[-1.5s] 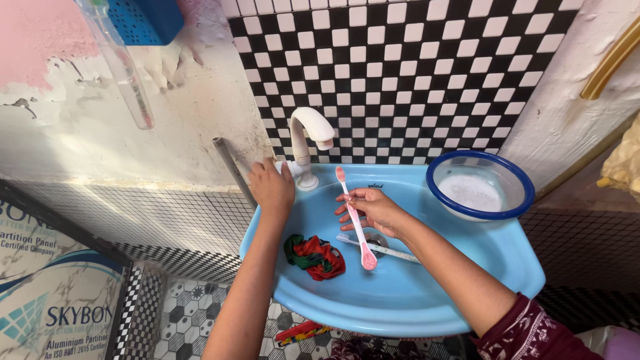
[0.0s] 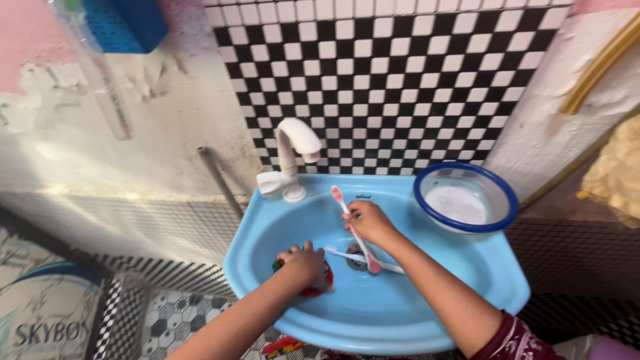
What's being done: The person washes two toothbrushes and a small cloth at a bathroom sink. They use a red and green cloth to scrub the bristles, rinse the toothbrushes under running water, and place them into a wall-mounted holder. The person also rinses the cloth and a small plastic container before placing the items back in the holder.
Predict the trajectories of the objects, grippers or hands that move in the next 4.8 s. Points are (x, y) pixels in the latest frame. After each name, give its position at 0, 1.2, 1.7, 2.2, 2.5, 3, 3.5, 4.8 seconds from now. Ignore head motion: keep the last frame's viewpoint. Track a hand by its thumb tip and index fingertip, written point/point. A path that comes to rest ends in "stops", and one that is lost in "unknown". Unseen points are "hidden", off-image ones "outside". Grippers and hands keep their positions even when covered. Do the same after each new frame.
pink and white toothbrush: (355, 229) (530, 197) (530, 197) (536, 196) (539, 196) (510, 204) (518, 189) (440, 173)
red and green cloth: (314, 281) (486, 213) (497, 221) (481, 200) (479, 191) (476, 192) (479, 190) (380, 203)
left hand: (327, 286)/(318, 256) (465, 218)/(470, 204) (457, 224)/(484, 209) (467, 194)/(474, 181) (468, 180)/(470, 161) (465, 162)/(474, 161) (465, 157)/(471, 158) (365, 171)/(374, 163)
right hand: (343, 217)/(344, 219) (516, 199)/(524, 201) (516, 203)/(525, 204) (516, 206)/(533, 205) (516, 209)/(535, 204) (485, 204)/(498, 199) (492, 189)/(496, 192) (458, 163)/(443, 168)

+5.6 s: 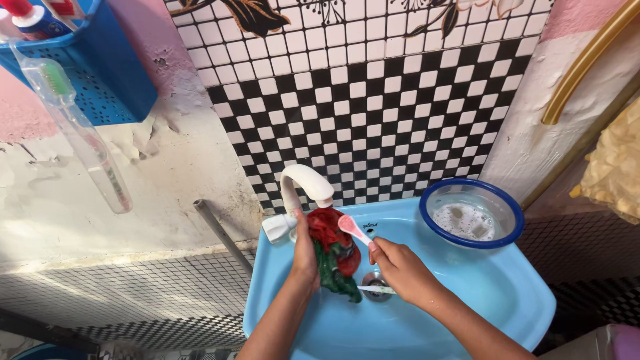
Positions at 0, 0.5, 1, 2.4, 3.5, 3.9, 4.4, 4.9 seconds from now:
pink and white toothbrush: (371, 245) (372, 245) (374, 250) (378, 238) (385, 253) (384, 255) (383, 258) (373, 231)
red and green cloth: (334, 252) (351, 245) (360, 244) (354, 239) (356, 241) (364, 251) (369, 258) (370, 237)
left hand: (300, 213)/(334, 218) (361, 229)/(350, 210) (364, 221)/(365, 219) (332, 210)/(348, 206) (353, 215)/(361, 210) (351, 213)/(361, 230) (372, 226)/(379, 220) (364, 215)/(368, 212)
right hand: (370, 246)/(375, 261) (371, 250)/(374, 260) (372, 249)/(370, 258) (377, 246)/(380, 257) (383, 244)/(372, 246) (370, 258)/(367, 266) (400, 220)/(368, 248) (390, 229)/(393, 254)

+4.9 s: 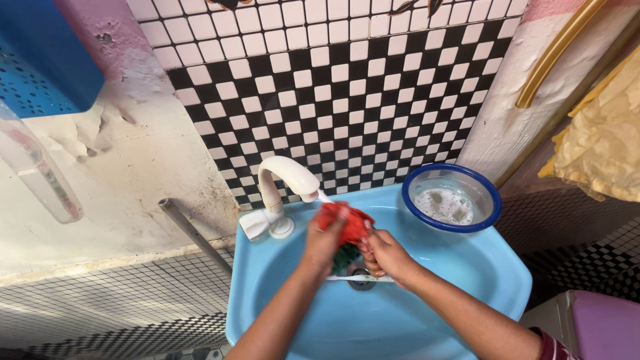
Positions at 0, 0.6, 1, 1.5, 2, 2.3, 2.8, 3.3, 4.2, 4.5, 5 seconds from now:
pink and white toothbrush: (350, 226) (352, 205) (345, 207) (343, 209) (340, 212) (344, 211) (344, 212) (345, 212) (342, 215) (344, 212) (345, 221)
red and green cloth: (347, 233) (327, 236) (333, 235) (334, 234) (334, 236) (334, 242) (334, 242) (336, 242) (336, 244) (330, 222) (337, 229)
left hand: (341, 210)/(345, 206) (329, 216)/(329, 208) (345, 216)/(343, 219) (342, 217)/(342, 222) (345, 223)/(344, 221) (343, 218)/(343, 219) (344, 220)/(344, 222) (343, 218)/(345, 220) (331, 214)/(328, 212) (342, 221)/(340, 214) (348, 223)/(342, 219)
right hand: (368, 224)/(371, 249) (370, 223)/(374, 246) (366, 225)/(371, 249) (363, 229)/(371, 253) (361, 231)/(368, 253) (363, 229)/(370, 252) (362, 229)/(370, 253) (362, 230)/(370, 254) stops

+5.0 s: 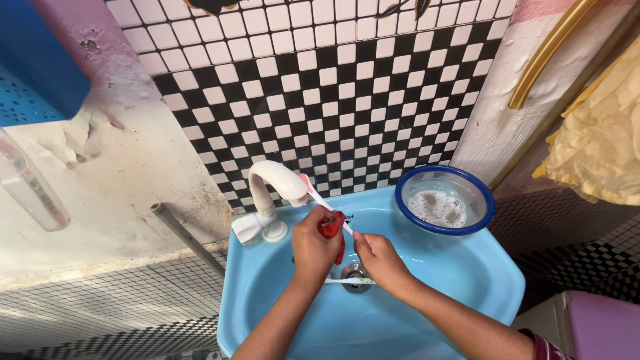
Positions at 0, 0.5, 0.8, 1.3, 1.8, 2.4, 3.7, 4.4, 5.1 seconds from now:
red and green cloth: (331, 228) (328, 219) (339, 231) (316, 217) (325, 246) (326, 254) (331, 271) (328, 270) (324, 265)
left hand: (342, 222)/(336, 218) (339, 217)/(332, 217) (346, 220)/(341, 216) (320, 207)/(315, 204) (332, 222)/(335, 223) (332, 224)/(334, 224) (332, 228)/(337, 237) (334, 232)/(337, 240) (324, 225)/(331, 231)
right hand: (355, 233)/(362, 257) (358, 232)/(364, 255) (359, 232)/(363, 256) (357, 231)/(366, 255) (359, 231)/(366, 256) (356, 232)/(362, 256) (349, 241)/(352, 262) (347, 244)/(353, 261) (353, 239)/(361, 262)

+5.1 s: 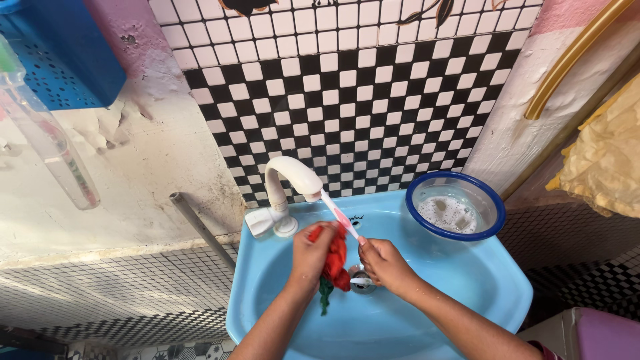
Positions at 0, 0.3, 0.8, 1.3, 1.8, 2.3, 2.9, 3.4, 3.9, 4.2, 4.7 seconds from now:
pink and white toothbrush: (343, 219) (342, 224) (354, 228) (369, 223) (364, 229) (358, 232) (360, 227) (358, 227) (366, 223) (361, 224) (360, 231)
red and green cloth: (333, 262) (326, 240) (352, 267) (343, 242) (344, 247) (339, 260) (343, 265) (345, 268) (343, 252) (341, 249) (337, 253)
left hand: (335, 223)/(341, 230) (336, 235)/(332, 209) (362, 241)/(350, 246) (352, 220)/(336, 218) (355, 224)/(353, 224) (349, 226)/(349, 231) (351, 229)/(353, 233) (357, 234)/(358, 234) (355, 229)/(353, 229) (358, 229)/(352, 228) (356, 233)/(350, 234)
right hand: (362, 239)/(369, 262) (362, 239)/(375, 259) (360, 234)/(352, 230) (375, 219)/(361, 221) (365, 230)/(350, 221) (360, 236)/(349, 226) (362, 234)/(350, 220) (364, 237)/(349, 219) (369, 231)/(355, 216) (364, 233)/(351, 216) (360, 238)/(346, 229)

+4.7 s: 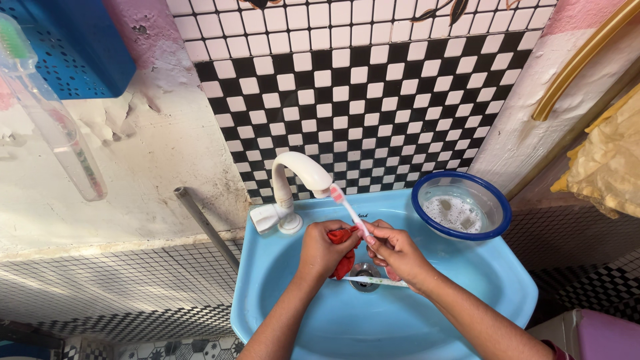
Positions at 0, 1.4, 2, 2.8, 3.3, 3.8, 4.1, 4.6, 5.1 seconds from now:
red and green cloth: (342, 253) (340, 258) (341, 261) (352, 236) (348, 240) (348, 240) (352, 247) (348, 243) (342, 243)
left hand: (361, 233)/(355, 235) (358, 235)/(354, 241) (357, 243)/(353, 243) (358, 236)/(362, 223) (356, 243)/(366, 227) (351, 241)/(363, 224) (350, 241)/(368, 228) (344, 241)/(365, 229) (339, 240)/(357, 217)

